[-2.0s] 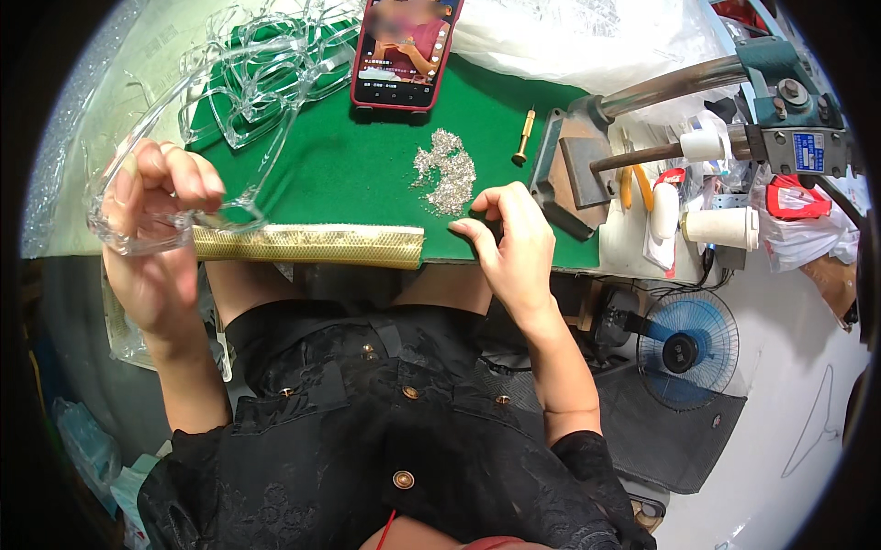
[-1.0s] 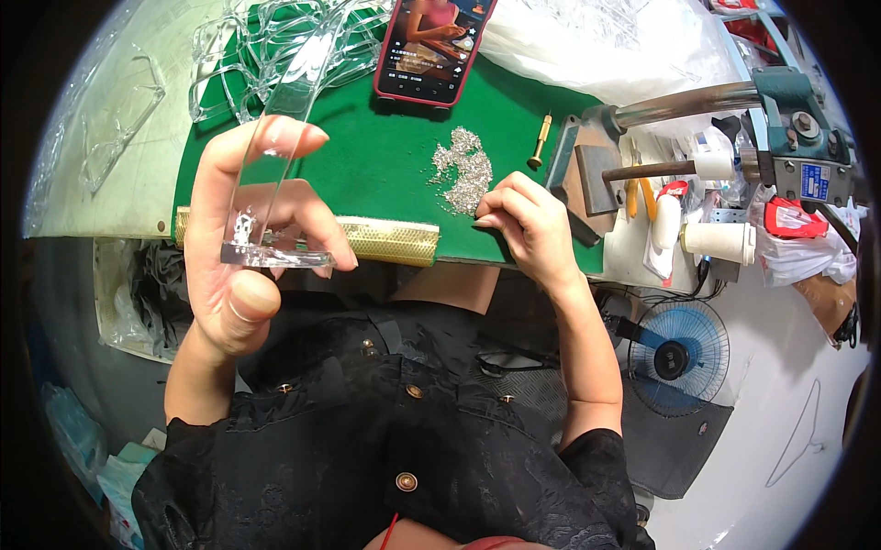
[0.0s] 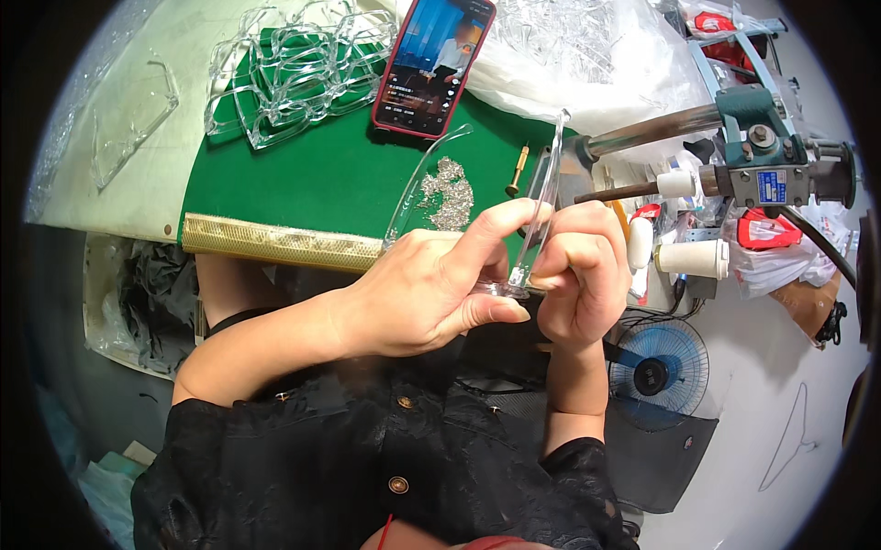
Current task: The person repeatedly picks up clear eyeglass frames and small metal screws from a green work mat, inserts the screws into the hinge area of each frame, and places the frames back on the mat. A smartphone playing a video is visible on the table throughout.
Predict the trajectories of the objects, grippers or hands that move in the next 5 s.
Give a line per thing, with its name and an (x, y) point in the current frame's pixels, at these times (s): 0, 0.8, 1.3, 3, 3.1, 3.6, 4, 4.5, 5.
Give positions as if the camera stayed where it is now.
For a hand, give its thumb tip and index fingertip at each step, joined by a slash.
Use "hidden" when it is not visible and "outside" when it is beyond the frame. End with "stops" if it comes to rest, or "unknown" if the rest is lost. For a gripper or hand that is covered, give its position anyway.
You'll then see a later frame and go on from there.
clear eyeglass frame: (520, 254) (520, 251) (524, 249) (536, 249) (536, 249) (540, 246) (583, 212) (641, 202) (659, 189)
left hand: (526, 328)/(529, 198) (523, 324)/(523, 209) (525, 324)/(526, 205) (538, 313)/(542, 209) (539, 312)/(542, 209) (545, 310)/(540, 198) (572, 264)/(585, 202) (613, 227)/(598, 215) (638, 216)/(621, 208)
right hand: (521, 265)/(541, 256) (520, 271)/(539, 255) (523, 260)/(540, 252) (520, 271)/(552, 253) (520, 270)/(552, 253) (531, 266)/(562, 234) (603, 250)/(589, 227) (672, 212)/(661, 206) (683, 198)/(677, 195)

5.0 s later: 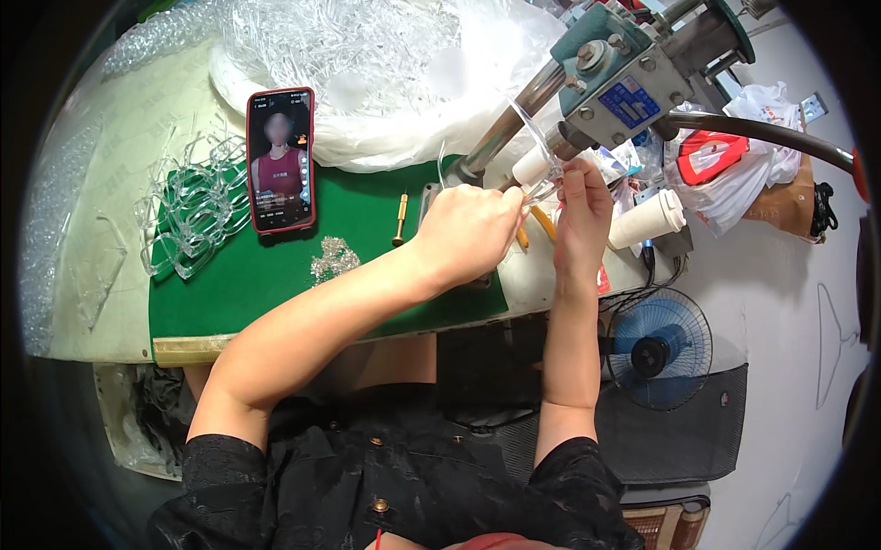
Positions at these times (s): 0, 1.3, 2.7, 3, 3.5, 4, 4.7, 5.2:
clear eyeglass frame: (537, 176) (98, 395) hidden (100, 283) stops
clear eyeglass frame: hidden hidden (117, 234) (216, 326) (222, 324) (238, 327) (245, 330) (209, 317)
left hand: (524, 214)/(503, 215) (85, 402)/(94, 387) (85, 261)/(122, 167) (260, 377)/(226, 284) (261, 379)/(232, 287) (275, 369)/(242, 295) (280, 372)/(250, 299) (249, 359)/(212, 273)
right hand: (568, 171)/(562, 171) (495, 265)/(503, 250) (399, 302)/(397, 291) (388, 301)/(388, 294) (387, 323)/(385, 299) (389, 295)/(390, 290) (385, 298)/(388, 294) (380, 298)/(383, 295)

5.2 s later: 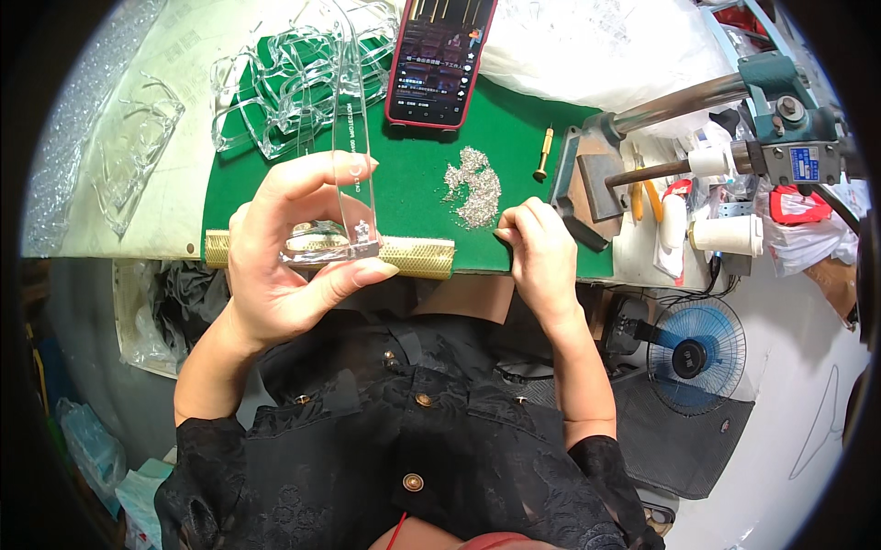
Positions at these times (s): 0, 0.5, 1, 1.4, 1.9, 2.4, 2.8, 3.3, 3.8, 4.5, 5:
clear eyeglass frame: (335, 213) (523, 263) (531, 265) (531, 264) (531, 264) (533, 261) (589, 208) (683, 167) (688, 163) (647, 187) (233, 234)
left hand: (389, 281)/(349, 153) (520, 326)/(547, 214) (534, 320)/(565, 218) (536, 317)/(564, 215) (537, 317)/(566, 215) (540, 309)/(565, 204) (586, 251)/(610, 174) (658, 201)/(664, 193) (665, 187)/(670, 179) (632, 231)/(678, 164) (209, 169)/(191, 117)
right hand: (504, 228)/(511, 227) (567, 261)/(577, 260) (546, 282)/(569, 268) (551, 283)/(570, 264) (556, 284)/(568, 261) (559, 285)/(575, 258) (611, 253)/(614, 196) (706, 190)/(697, 188) (787, 213)/(789, 201) (775, 236)/(790, 214) (509, 231)/(514, 222)

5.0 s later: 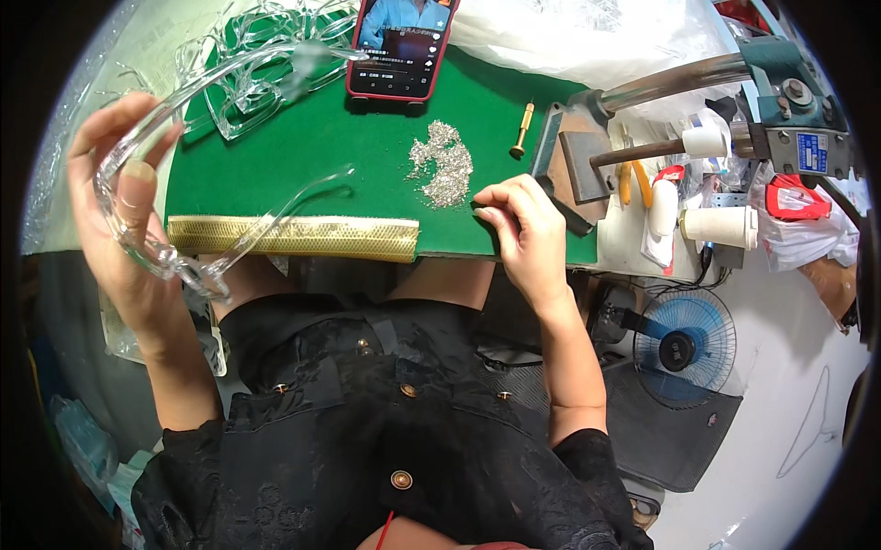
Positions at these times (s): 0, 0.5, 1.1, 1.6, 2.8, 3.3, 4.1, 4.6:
clear eyeglass frame: (172, 220) (190, 206) (379, 247) (527, 250) (528, 241) stops
left hand: (142, 156)/(138, 104) (211, 229)/(237, 109) (391, 346)/(391, 150) (538, 323)/(546, 185) (522, 298)/(544, 179) (530, 306)/(544, 179) (535, 313)/(544, 184) (540, 300)/(563, 199)
right hand: (483, 211)/(487, 202) (472, 211)/(479, 201) (499, 200)/(503, 200) (528, 264)/(556, 248) (532, 252)/(557, 233) (526, 246)/(552, 232) (510, 262)/(549, 231) (517, 285)/(549, 224)

